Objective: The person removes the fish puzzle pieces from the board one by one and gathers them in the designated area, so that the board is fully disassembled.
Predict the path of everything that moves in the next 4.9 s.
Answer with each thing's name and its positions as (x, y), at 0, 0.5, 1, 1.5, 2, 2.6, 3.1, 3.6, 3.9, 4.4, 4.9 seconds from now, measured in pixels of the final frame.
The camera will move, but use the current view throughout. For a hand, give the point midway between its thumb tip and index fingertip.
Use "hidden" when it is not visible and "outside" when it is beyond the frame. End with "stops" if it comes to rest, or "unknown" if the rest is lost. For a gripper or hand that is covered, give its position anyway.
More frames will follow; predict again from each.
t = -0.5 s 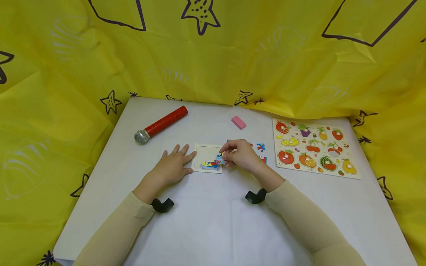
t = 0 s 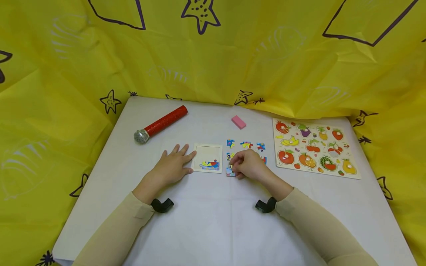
yellow and blue edge puzzle piece: (206, 165) (206, 165) (206, 165) (206, 165) (205, 164) (205, 165) (205, 165) (204, 164) (204, 164) (204, 162) (219, 158)
right hand: (235, 168) (234, 169) (234, 168) (216, 162) (205, 163) (207, 166) (206, 166) (207, 165) (206, 164) (206, 161) (221, 158)

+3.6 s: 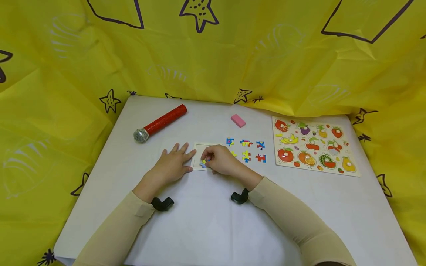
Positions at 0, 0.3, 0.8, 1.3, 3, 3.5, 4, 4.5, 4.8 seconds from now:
yellow and blue edge puzzle piece: (204, 163) (203, 163) (203, 161) (219, 157) (247, 170) stops
right hand: (207, 164) (206, 163) (206, 160) (220, 156) (252, 170) (252, 170) (236, 163) (217, 163) (217, 165)

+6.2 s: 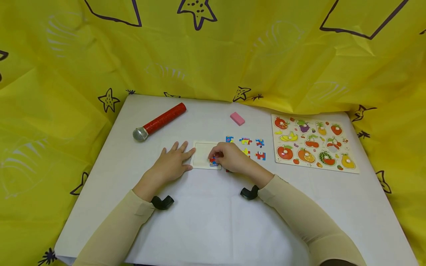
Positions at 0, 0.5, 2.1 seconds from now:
red and blue corner puzzle piece: (214, 160) (214, 157) (263, 169)
right hand: (214, 160) (215, 157) (266, 166)

